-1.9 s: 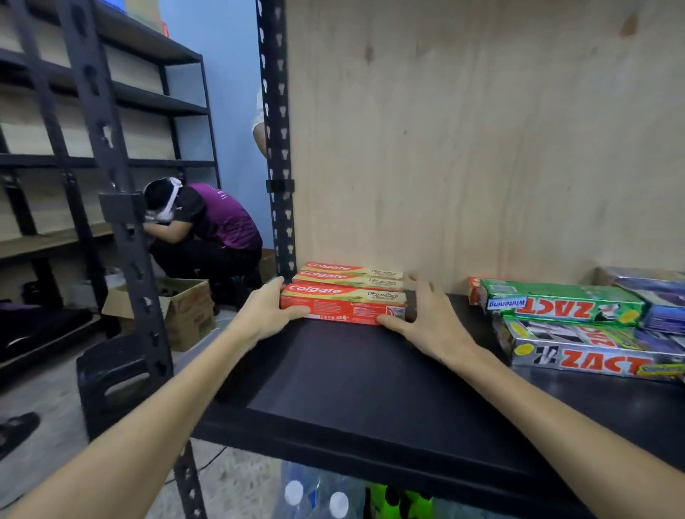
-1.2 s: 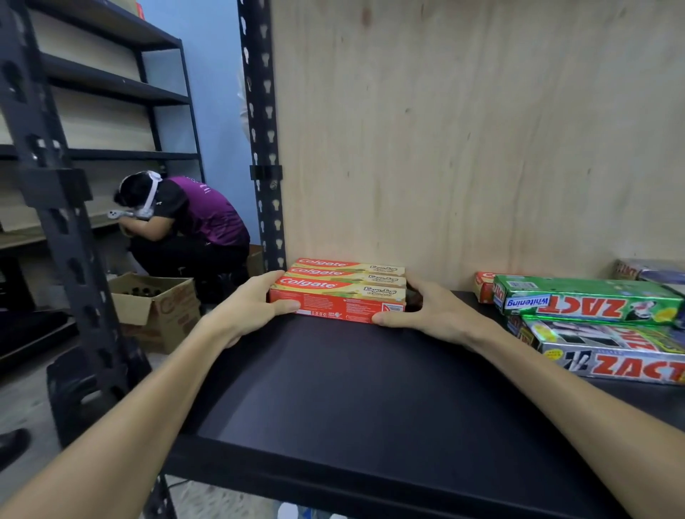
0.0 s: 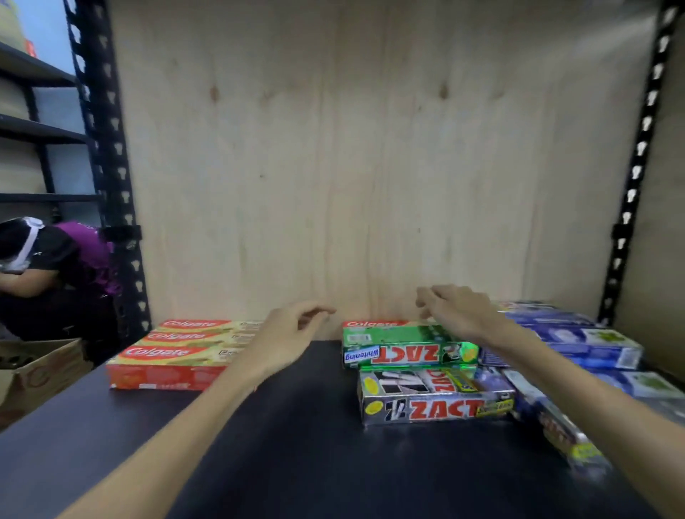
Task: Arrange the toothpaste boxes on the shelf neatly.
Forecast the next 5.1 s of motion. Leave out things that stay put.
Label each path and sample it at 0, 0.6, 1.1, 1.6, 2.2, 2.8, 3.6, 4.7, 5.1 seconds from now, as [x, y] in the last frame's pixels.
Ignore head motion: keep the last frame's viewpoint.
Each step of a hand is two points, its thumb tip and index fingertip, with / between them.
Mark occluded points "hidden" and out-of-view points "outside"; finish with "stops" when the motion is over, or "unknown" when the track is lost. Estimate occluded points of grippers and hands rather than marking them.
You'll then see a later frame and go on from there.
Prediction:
red Colgate toothpaste box: [391, 325] [365, 332] [354, 334] [350, 314] [307, 329] [244, 407] [204, 372] [191, 376] [194, 375]
left hand: [325, 315]/[336, 312] [323, 346]/[319, 311] [314, 339]/[302, 321] [312, 313]/[290, 290] [228, 377]/[206, 329] [120, 492]/[120, 427] [113, 397]/[121, 371] [126, 394]/[108, 355] [134, 405]/[129, 366]
right hand: [423, 291]/[424, 311] [395, 281]/[386, 307] [404, 281]/[408, 308] [395, 288]/[401, 286] [358, 358]/[378, 333] [265, 470]/[310, 429] [191, 403]/[235, 368] [174, 402]/[229, 359] [172, 391]/[257, 335]

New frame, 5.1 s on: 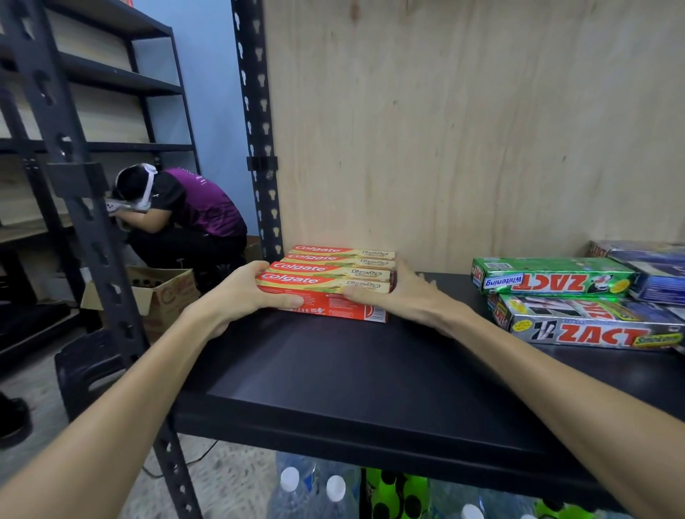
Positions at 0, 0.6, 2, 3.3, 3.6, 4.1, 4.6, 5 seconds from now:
green Zact toothpaste box: [552, 276] [552, 276] [552, 276] [571, 280] [619, 381] [677, 453] [667, 424] [647, 304]
left hand: [303, 303]/[286, 275] [302, 304]/[288, 270] [304, 310]/[279, 254] [479, 269]/[483, 255] [464, 311]/[471, 320] [472, 324]/[477, 350] [483, 344]/[462, 325] [473, 301]/[471, 269]
right hand: [343, 291]/[387, 259] [337, 297]/[386, 249] [344, 313]/[372, 257] [611, 285]/[595, 261] [645, 336]/[684, 383] outside/[637, 374] [662, 382]/[618, 351] [617, 309]/[604, 281]

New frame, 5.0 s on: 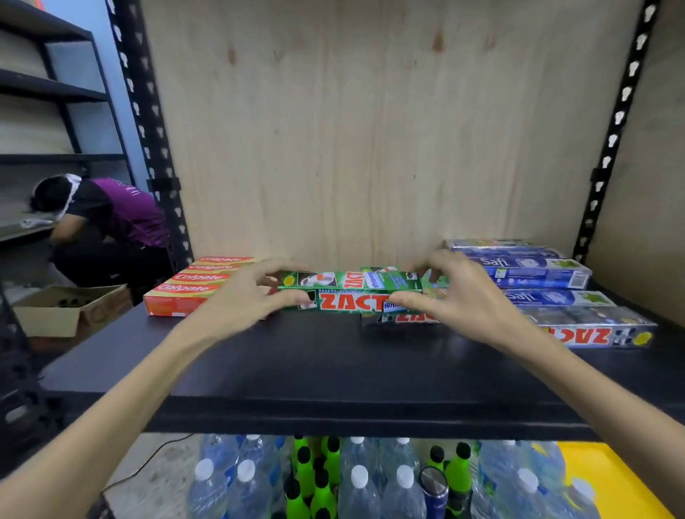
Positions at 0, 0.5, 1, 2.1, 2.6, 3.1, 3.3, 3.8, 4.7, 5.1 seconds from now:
green Zact toothpaste box: [351, 291] [337, 260] [343, 261] [332, 270] [332, 262] stops
green Zact toothpaste box: [396, 277] [396, 277] [396, 277] [396, 277] [396, 277] [384, 282] [358, 288] [337, 277] [322, 274] [325, 263]
left hand: [310, 297]/[313, 272] [312, 260]/[311, 248] [316, 260]/[315, 250] [307, 272]/[293, 257] [351, 268]/[350, 265] [355, 273]/[357, 276] [344, 282]/[334, 275] [315, 277]/[306, 272] [300, 274]/[297, 259] [326, 266]/[322, 255]
right hand: [394, 295]/[406, 275] [365, 256]/[375, 247] [371, 257]/[380, 247] [354, 273]/[374, 249] [400, 267]/[401, 259] [373, 282]/[381, 264] [348, 272]/[369, 256] [368, 278]/[377, 256] [352, 279]/[368, 255] [369, 242]/[373, 235]

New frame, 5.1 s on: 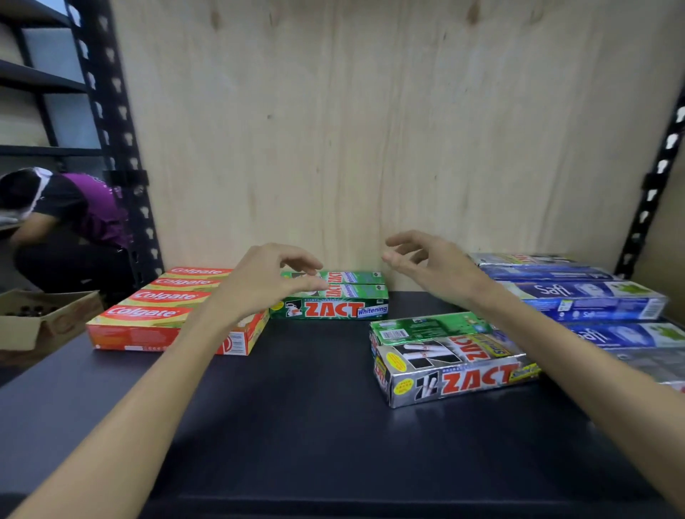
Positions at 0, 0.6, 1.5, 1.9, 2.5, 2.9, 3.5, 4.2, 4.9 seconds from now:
green Zact toothpaste box: [433, 327] [394, 329] [347, 323] [344, 330] [326, 317] stops
left hand: [328, 284]/[322, 269] [365, 326]/[361, 311] [319, 309]/[321, 302] [318, 337]/[319, 301] [294, 332]/[292, 283] [292, 328]/[295, 283] [294, 328]/[299, 283] [280, 333]/[295, 284] [285, 332]/[296, 280]
right hand: [383, 255]/[385, 246] [382, 323]/[385, 302] [394, 305]/[393, 305] [391, 324]/[396, 301] [356, 320]/[370, 275] [358, 318]/[370, 278] [359, 325]/[371, 280] stops

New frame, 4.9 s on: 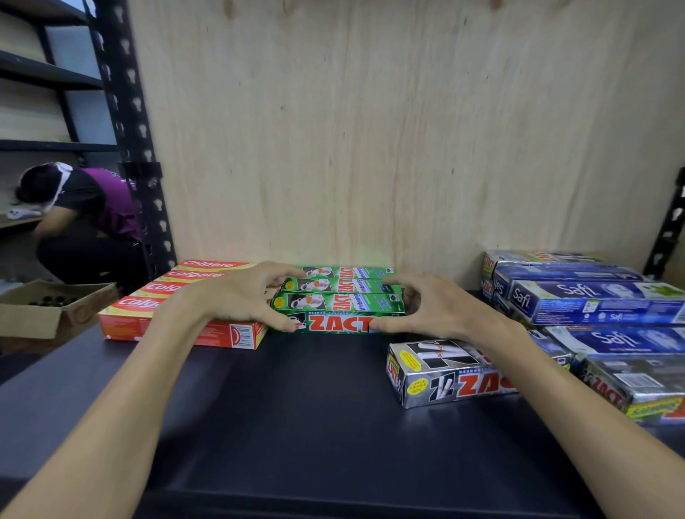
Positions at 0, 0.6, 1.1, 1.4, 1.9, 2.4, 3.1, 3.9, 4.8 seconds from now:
blue Safi toothpaste box with mint leaves: [599, 301] [599, 301] [599, 301] [599, 301] [599, 301] [631, 304] [644, 323] [653, 444] [613, 436]
left hand: [296, 327]/[308, 274] [297, 320]/[303, 278] [297, 318]/[304, 275] [317, 300]/[312, 262] [428, 265]/[412, 235] [563, 297]/[533, 282] [555, 306]/[545, 286] [581, 467]/[531, 388] [533, 286]/[512, 284]
right hand: [372, 321]/[381, 275] [378, 323]/[387, 265] [378, 305]/[386, 269] [382, 288]/[389, 260] [534, 231]/[542, 219] [674, 285]/[670, 283] outside outside [616, 270]/[624, 287]

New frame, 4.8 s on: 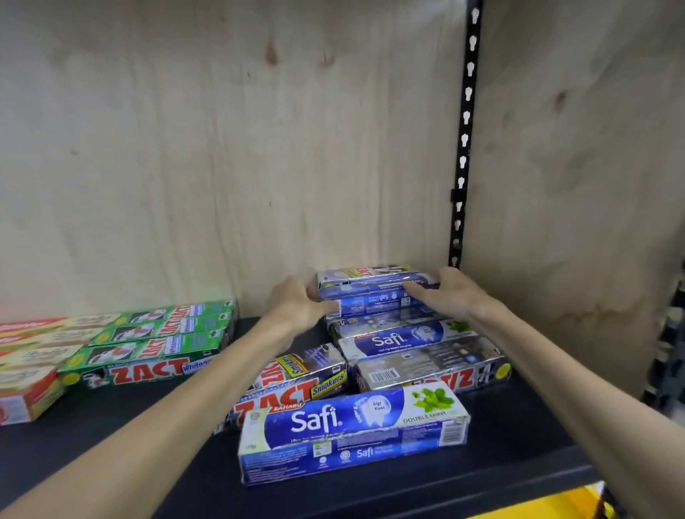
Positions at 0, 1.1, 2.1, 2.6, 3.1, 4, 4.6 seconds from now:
blue Safi toothpaste box: [375, 294] [369, 372] stops
silver Zact toothpaste box: [366, 274] [366, 274] [392, 304] stops
green Zact toothpaste box: hidden hidden hidden [373, 288] [368, 279] [266, 273] outside
left hand: [339, 302]/[325, 303] [278, 315]/[281, 318] [323, 281]/[329, 295] [326, 276]/[327, 297] [335, 274]/[317, 263] [206, 273]/[188, 251] outside
right hand: [398, 280]/[417, 291] [454, 306]/[450, 317] [439, 275]/[436, 291] [408, 238]/[409, 258] [405, 256]/[407, 262] [320, 273]/[341, 244] [36, 462]/[119, 468]

